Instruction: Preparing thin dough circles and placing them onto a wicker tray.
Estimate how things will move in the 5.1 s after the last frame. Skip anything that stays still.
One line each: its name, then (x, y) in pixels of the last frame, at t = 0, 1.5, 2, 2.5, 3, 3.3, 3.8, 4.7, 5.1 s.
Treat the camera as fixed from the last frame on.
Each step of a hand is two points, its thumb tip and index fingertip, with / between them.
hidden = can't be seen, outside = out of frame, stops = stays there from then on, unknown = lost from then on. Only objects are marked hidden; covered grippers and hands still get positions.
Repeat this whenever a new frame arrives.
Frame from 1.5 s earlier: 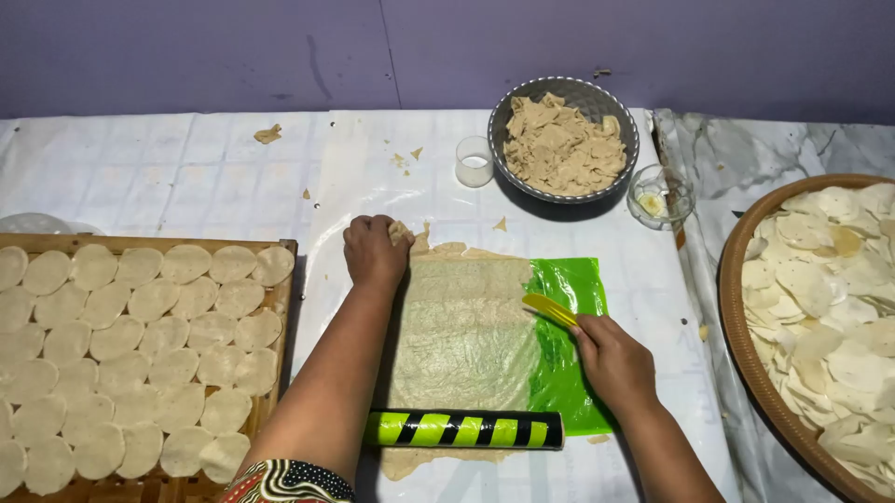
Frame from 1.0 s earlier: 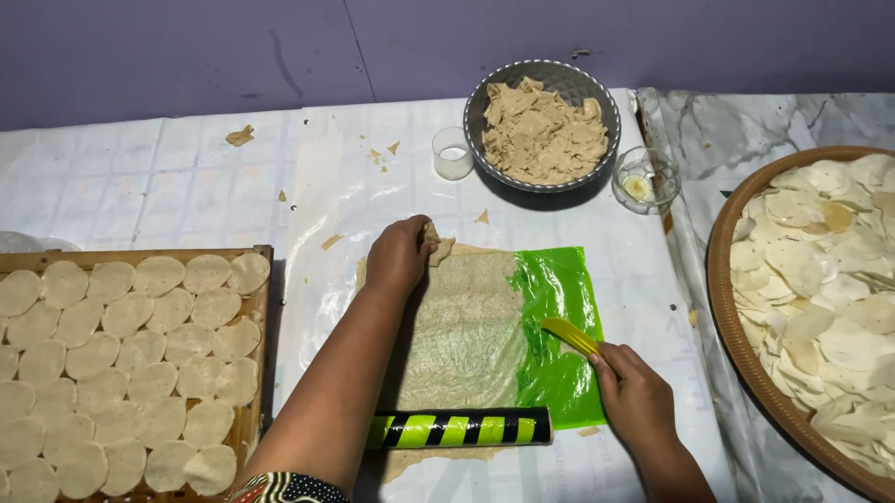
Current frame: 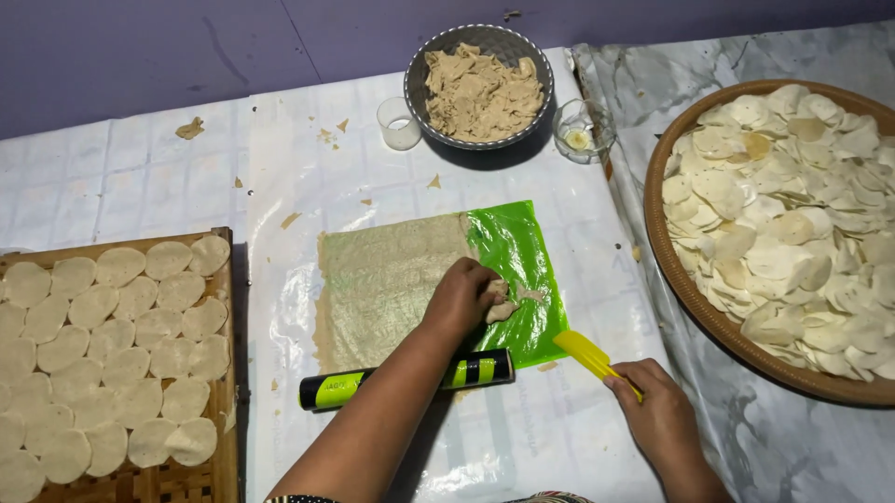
green and black striped rolling pin: (407, 380) (473, 322) (472, 322) (469, 319) (481, 338) (483, 369) (480, 339) (466, 276) (471, 274)
left hand: (497, 296)/(493, 282) (451, 309)/(450, 271) (451, 306)/(439, 269) (452, 307)/(438, 274) (439, 302)/(422, 273) (445, 353)/(430, 316) (433, 360)/(427, 326) (428, 261)/(416, 244) (440, 307)/(429, 260)
right hand: (614, 384)/(614, 375) (512, 302)/(528, 267) (501, 306)/(518, 261) (499, 298)/(521, 259) (517, 286)/(532, 258) (508, 351)/(517, 306) (536, 355)/(525, 320) (491, 258)/(516, 231) (491, 294)/(502, 252)

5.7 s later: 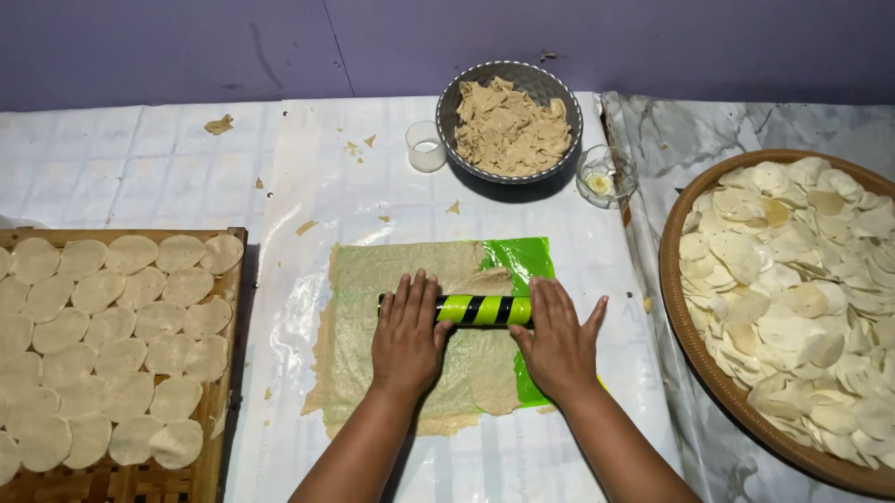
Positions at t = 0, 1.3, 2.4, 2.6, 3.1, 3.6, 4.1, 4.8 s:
green and black striped rolling pin: (478, 310) (481, 241) (472, 237) (472, 244) (472, 328) (473, 375) (477, 434) (462, 371)
yellow plastic spatula: (603, 384) (603, 384) (603, 384) (603, 384) (603, 384) (603, 384) (603, 384) (636, 404)
left hand: (452, 321)/(436, 281) (453, 266)/(445, 223) (438, 184)/(416, 171) (427, 190)/(413, 171) (439, 253)/(404, 219) (438, 358)/(429, 316) (431, 484)/(420, 433) (433, 421)/(414, 386)
right hand: (509, 320)/(532, 285) (520, 260)/(521, 225) (507, 221)/(520, 222) (514, 259)/(515, 224) (510, 292)/(520, 272) (500, 358)/(520, 314) (522, 477)/(533, 425) (634, 423)/(646, 418)

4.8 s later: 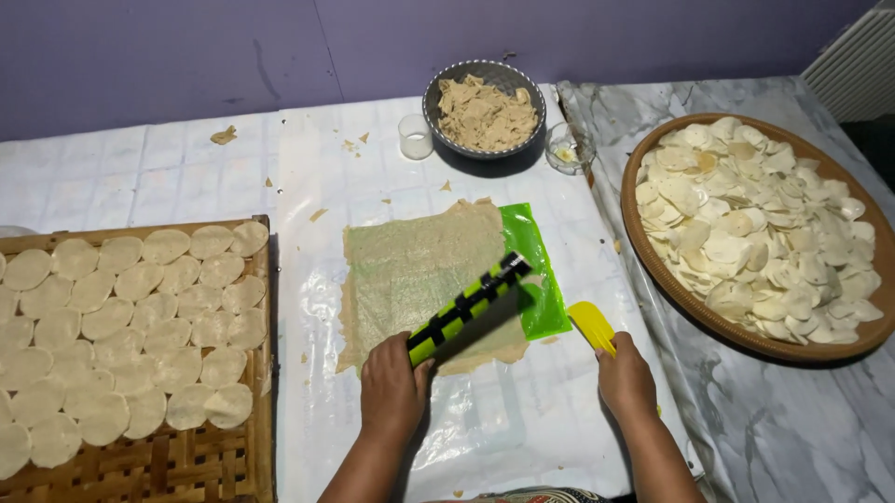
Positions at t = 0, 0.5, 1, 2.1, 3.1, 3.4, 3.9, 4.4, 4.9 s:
green and black striped rolling pin: (450, 320) (421, 305) (432, 271) (432, 271) (430, 284) (418, 301) (428, 297) (512, 265) (512, 261)
yellow plastic spatula: (603, 340) (578, 233) (514, 105) (467, 121) (537, 249) (540, 272) (580, 327) (585, 340) (585, 340)
lump of beige dough: hidden hidden hidden hidden (520, 238) (521, 247) (532, 270) stops
left hand: (430, 364)/(410, 335) (414, 339)/(389, 319) (454, 166)/(418, 147) (447, 139)/(411, 127) (425, 269)/(405, 252) (439, 311)/(405, 283) (433, 319)/(411, 291) (506, 282)/(508, 245) (488, 236)/(471, 215)
right hand: (603, 353)/(612, 349) (585, 242)/(586, 240) (521, 105)/(525, 105) (469, 116)/(470, 127) (553, 249)/(534, 243) (555, 284)/(525, 253) (598, 340)/(572, 321) (541, 240)/(550, 245) (539, 221)/(557, 200)

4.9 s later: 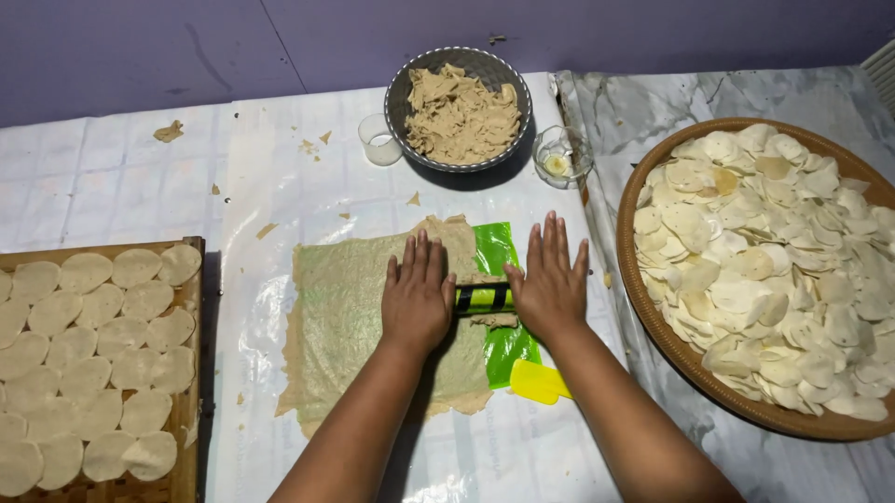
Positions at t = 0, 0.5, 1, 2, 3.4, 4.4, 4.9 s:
green and black striped rolling pin: (481, 298) (485, 285) (483, 304) (491, 305) (481, 317) (482, 356) (477, 299)
yellow plastic spatula: (557, 384) (557, 384) (557, 384) (622, 362) stops
left hand: (452, 273)/(438, 243) (454, 252)/(439, 223) (455, 289)/(439, 259) (449, 335)/(450, 299) (447, 278)/(433, 243) (434, 371)/(437, 339) (439, 267)/(424, 239)
right hand: (511, 257)/(537, 229) (512, 244)/(532, 213) (504, 279)/(531, 248) (619, 389)/(631, 379) (515, 275)/(528, 241) (542, 372)/(535, 335) (507, 260)/(515, 233)

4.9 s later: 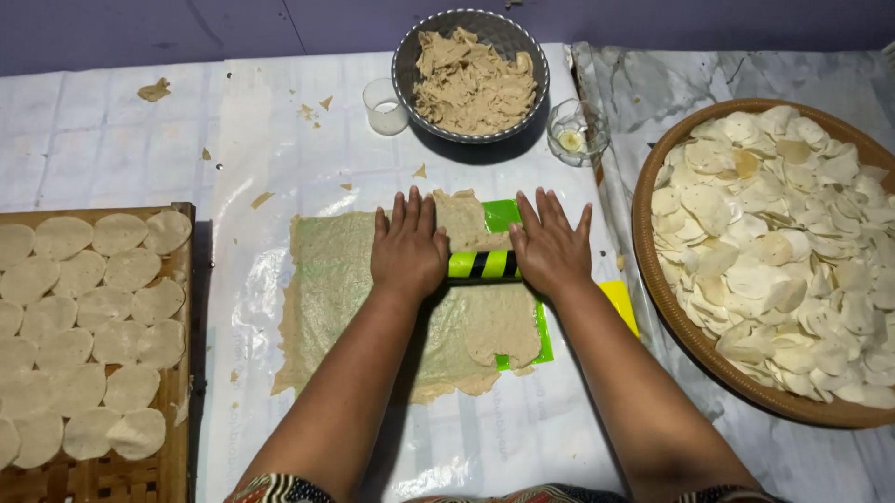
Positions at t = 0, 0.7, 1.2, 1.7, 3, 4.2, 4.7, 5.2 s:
green and black striped rolling pin: (481, 264) (479, 229) (481, 227) (476, 266) (467, 179) (447, 254) (453, 279) (461, 321)
left hand: (443, 228)/(428, 200) (447, 209)/(429, 190) (443, 255)/(439, 213) (443, 280)/(432, 238) (439, 203)/(414, 171) (409, 267)/(391, 237) (417, 229)/(398, 191) (423, 294)/(392, 252)
right hand: (513, 223)/(521, 197) (504, 205)/(530, 190) (521, 250)/(524, 214) (502, 284)/(523, 246) (513, 191)/(512, 157) (473, 278)/(496, 235) (483, 223)/(492, 195) (491, 271)/(505, 241)

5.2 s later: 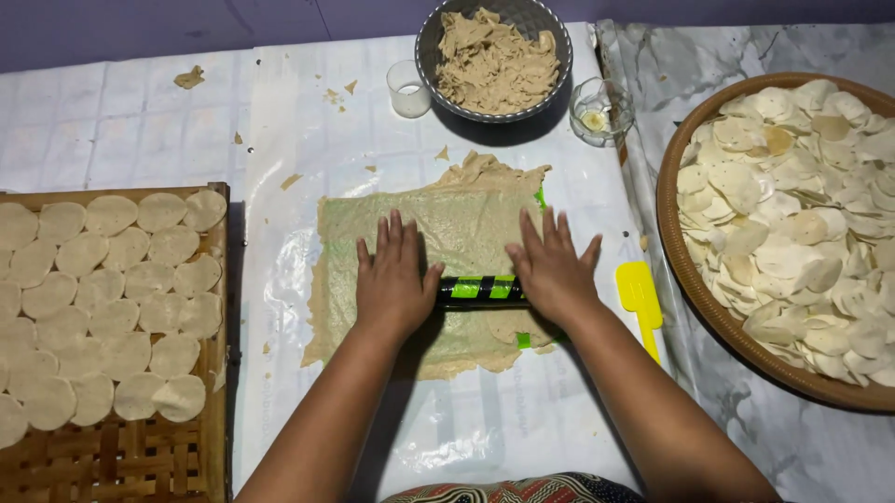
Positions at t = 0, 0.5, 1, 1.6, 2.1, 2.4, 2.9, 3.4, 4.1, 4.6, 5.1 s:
green and black striped rolling pin: (478, 292) (478, 326) (489, 356) (516, 278) (511, 309) (508, 315) (510, 384) (510, 323) (506, 311) (501, 247) (491, 216)
left hand: (441, 265)/(412, 224) (440, 305)/(427, 262) (447, 369)/(447, 332) (484, 240)/(471, 209) (479, 293)/(466, 257) (461, 274)/(445, 235) (457, 403)/(455, 363) (470, 338)/(454, 292) (472, 321)/(465, 280) (464, 209)/(442, 172) (457, 208)/(435, 178)
right hand: (509, 242)/(523, 214) (506, 294)/(516, 258) (549, 371)/(540, 326) (543, 235)/(557, 204) (548, 297)/(554, 267) (549, 266)/(554, 236) (560, 401)/(560, 351) (544, 341)/(561, 299) (535, 323)/(542, 280) (534, 194)/(546, 171) (510, 199)/(540, 171)

